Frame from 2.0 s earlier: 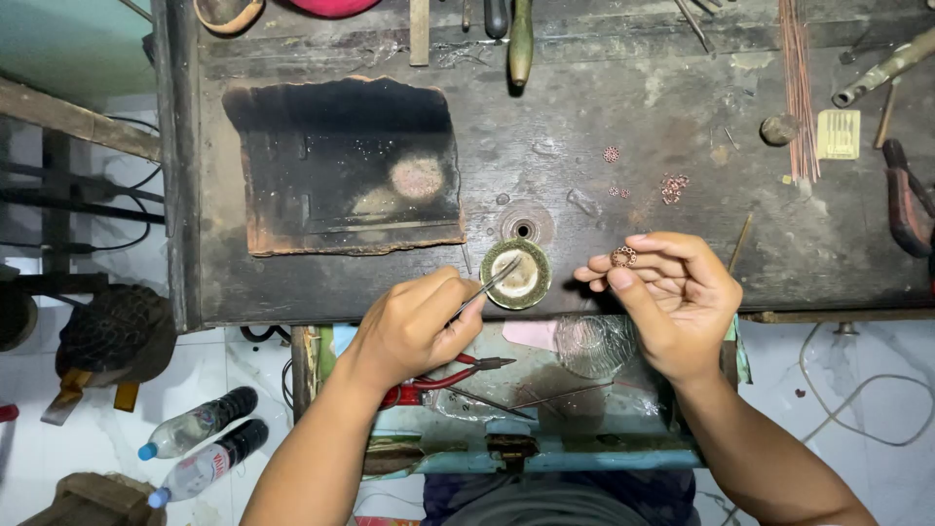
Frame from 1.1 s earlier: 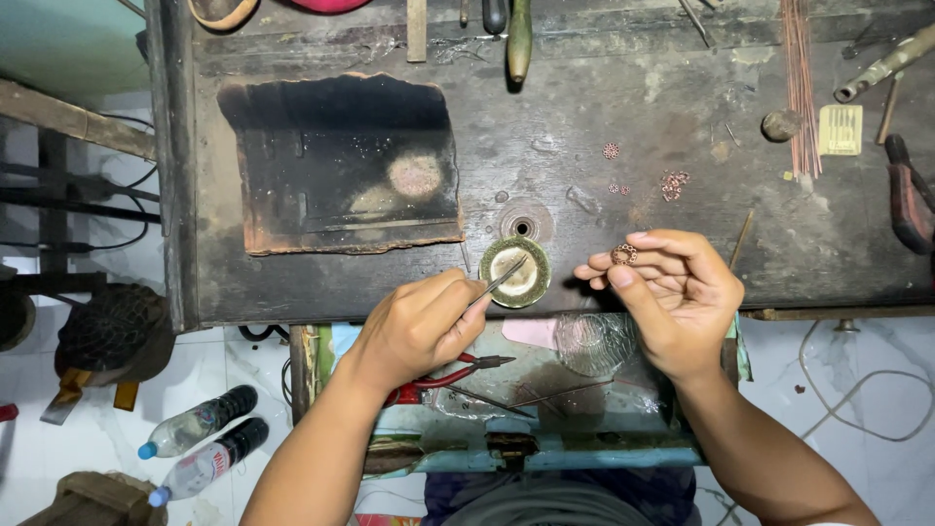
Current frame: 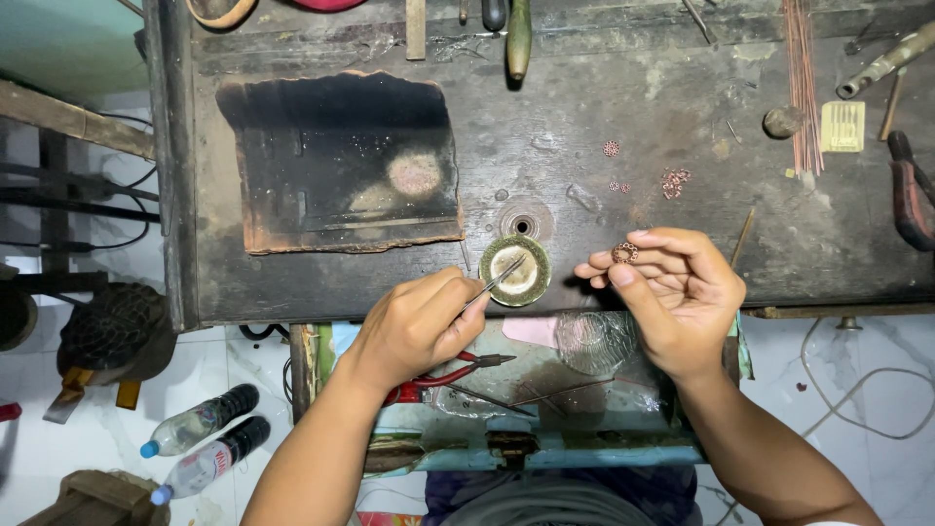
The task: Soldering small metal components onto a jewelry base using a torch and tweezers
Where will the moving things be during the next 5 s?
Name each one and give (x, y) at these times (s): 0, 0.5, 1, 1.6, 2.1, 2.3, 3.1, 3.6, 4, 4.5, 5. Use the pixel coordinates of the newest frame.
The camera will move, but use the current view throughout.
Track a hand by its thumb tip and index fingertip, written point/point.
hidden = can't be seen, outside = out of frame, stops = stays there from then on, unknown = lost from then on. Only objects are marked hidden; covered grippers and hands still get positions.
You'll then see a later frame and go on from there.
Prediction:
metal tweezers: (488, 286) (488, 286) (488, 285) (444, 289) (421, 304) (472, 364) (493, 338) stops
round copper filigree jewelry piece: (625, 253) (625, 253) (624, 252) (625, 252) (620, 255) (621, 254) (598, 268) (595, 272) (594, 261) (597, 256) (589, 260)
thin red-handled applicator pick: hidden hidden hidden hidden hidden hidden (457, 262) (492, 268) stops
left hand: (484, 299)/(484, 299) (483, 298)/(483, 297) (484, 297)/(484, 300) (463, 283)/(464, 288) (452, 288)/(452, 297) (502, 350)/(485, 360) (449, 273)/(496, 272) (471, 270)/(487, 268) (463, 261)/(483, 263) (473, 271)/(484, 269) (477, 270)/(486, 266)
right hand: (617, 270)/(636, 241) (616, 271)/(636, 241) (617, 270)/(636, 241) (615, 270)/(635, 240) (617, 272)/(635, 240) (613, 270)/(631, 241) (592, 287)/(600, 256) (589, 293)/(600, 261) (589, 282)/(601, 253) (598, 273)/(608, 244) (585, 278)/(596, 252)

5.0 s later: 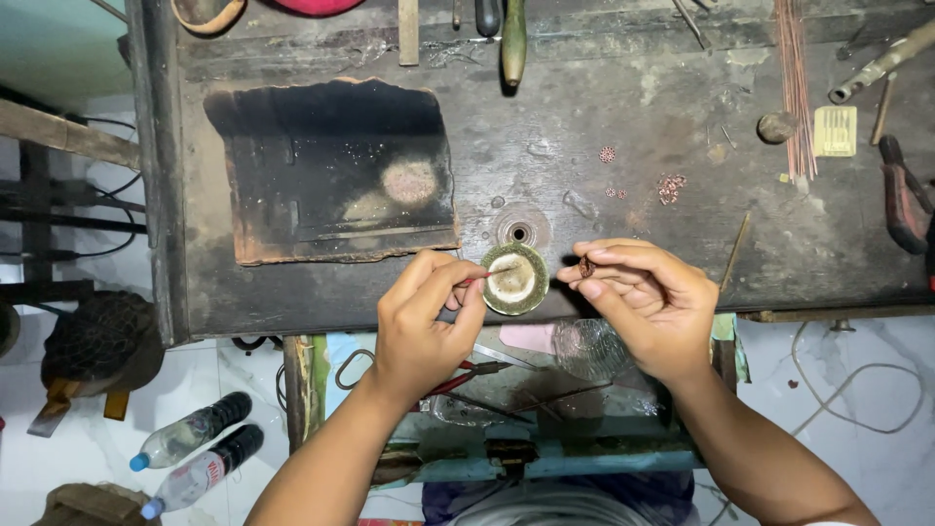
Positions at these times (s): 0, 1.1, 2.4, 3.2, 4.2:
round copper filigree jewelry piece: (586, 267) (565, 285) (559, 293) (566, 281) (563, 285)
thin red-handled applicator pick: (492, 272) (507, 294) (518, 303) (488, 271) (493, 283)
left hand: (473, 279)/(483, 275) (483, 298)/(491, 300) (496, 303)/(506, 308) (460, 279)/(473, 276) (470, 284)/(478, 288)
right hand: (582, 285)/(593, 259) (567, 300)/(572, 277) (559, 309)/(563, 279) (566, 296)/(570, 269) (561, 299)/(566, 274)

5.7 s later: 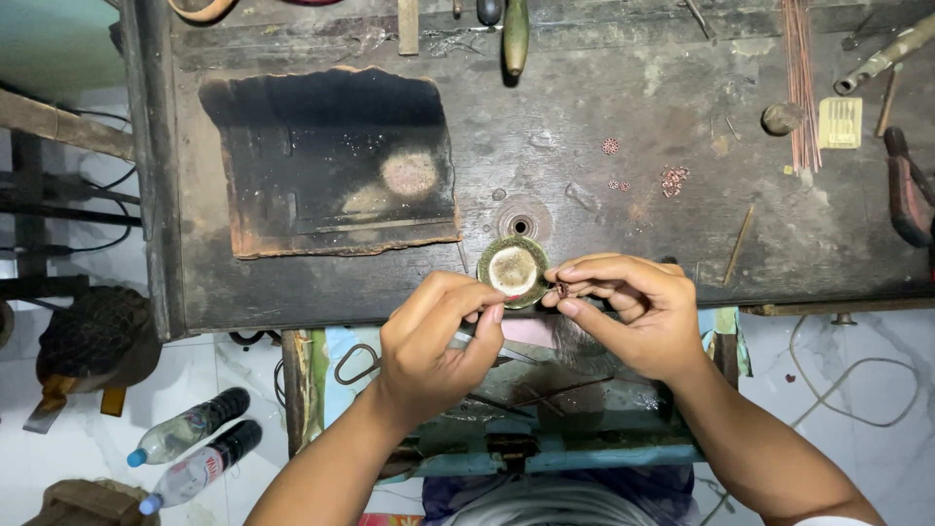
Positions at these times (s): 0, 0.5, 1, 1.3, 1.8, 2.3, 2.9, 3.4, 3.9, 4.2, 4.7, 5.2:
thin red-handled applicator pick: (516, 298) (516, 297) (489, 263) (497, 268) (500, 291) (510, 298) stops
left hand: (494, 299)/(502, 300) (493, 300)/(505, 303) (468, 271)/(475, 269) (472, 274)/(481, 274) (478, 291)/(487, 295) (488, 300)/(497, 304) stops
right hand: (557, 306)/(564, 279) (557, 304)/(560, 277) (565, 289)/(568, 262) (565, 288)/(570, 263) (559, 299)/(565, 272) stops

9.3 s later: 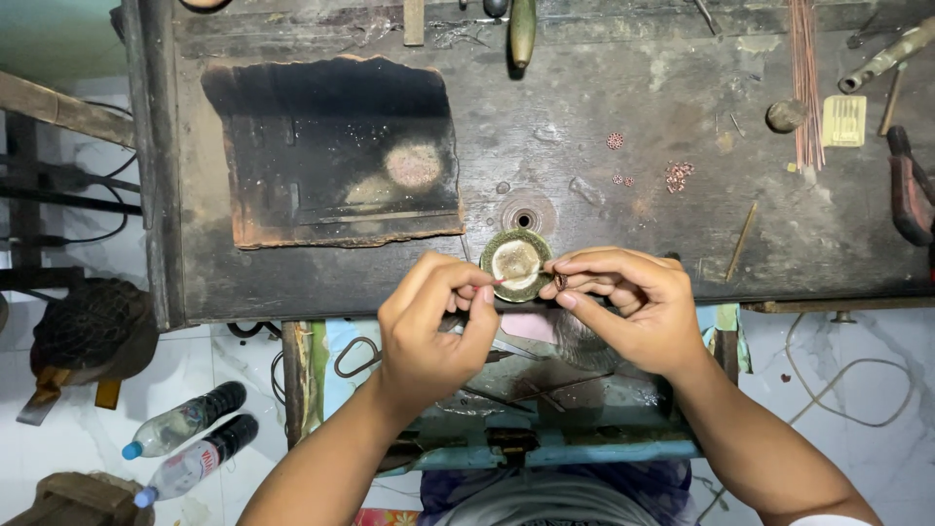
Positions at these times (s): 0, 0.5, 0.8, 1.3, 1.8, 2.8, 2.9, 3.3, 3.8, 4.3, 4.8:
round copper filigree jewelry piece: (560, 281) (562, 278) (562, 279) (561, 281) (560, 283) (562, 282) (563, 281) (562, 281) (561, 282) (517, 235) (461, 198)
thin red-handled applicator pick: (505, 281) (497, 262) (501, 267) (512, 289) (517, 289) (517, 290) (516, 289) (516, 290) (512, 291) (502, 272) (490, 281)
left hand: (484, 282)/(492, 284) (478, 267)/(482, 267) (482, 270)/(486, 271) (490, 288)/(499, 292) (495, 291)/(503, 293) (494, 292)/(502, 294) (494, 292)/(502, 294) (494, 290)/(504, 295) (489, 290)/(498, 294) (501, 323)/(502, 313) (523, 391)/(524, 369)
right hand: (560, 297)/(561, 271) (559, 294)/(563, 268) (555, 295)/(560, 269) (558, 297)/(559, 271) (559, 298)/(561, 272) (561, 297)/(563, 269) (561, 297)/(563, 269) (562, 296)/(560, 266) (560, 298)/(561, 267) (521, 252)/(522, 227) (423, 189)/(412, 171)

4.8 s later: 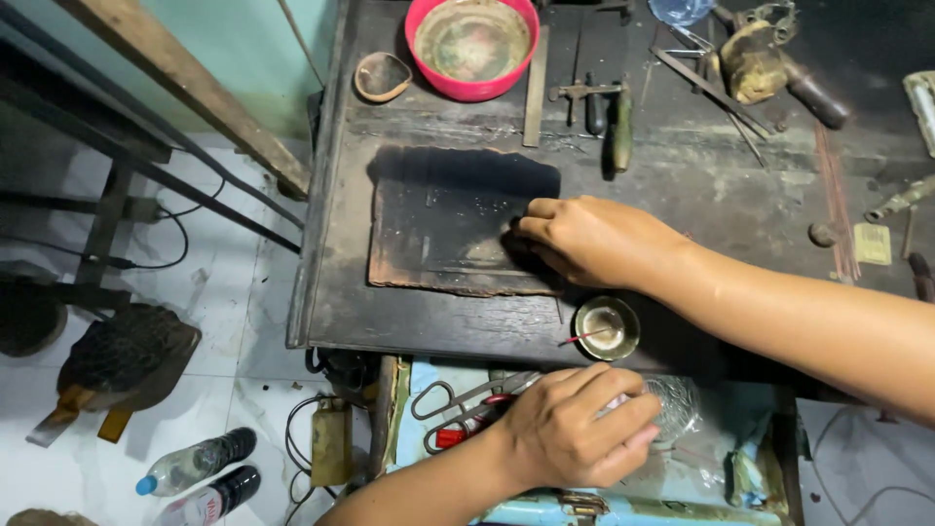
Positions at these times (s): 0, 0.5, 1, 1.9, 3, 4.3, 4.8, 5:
metal tweezers: (650, 378) (650, 378) (650, 378) (645, 458) (491, 243) (500, 240) stops
round copper filigree jewelry piece: (570, 266) (525, 239) stops
left hand: (651, 422)/(652, 404) (643, 431)/(647, 413) outside/(548, 511) (621, 463)/(616, 429) (461, 250)/(469, 240) (471, 247)/(477, 238) stops
right hand: (538, 254)/(527, 239) (587, 251)/(580, 214) (725, 494)/(760, 517) (622, 480)/(610, 444) (751, 412)/(754, 402) stops

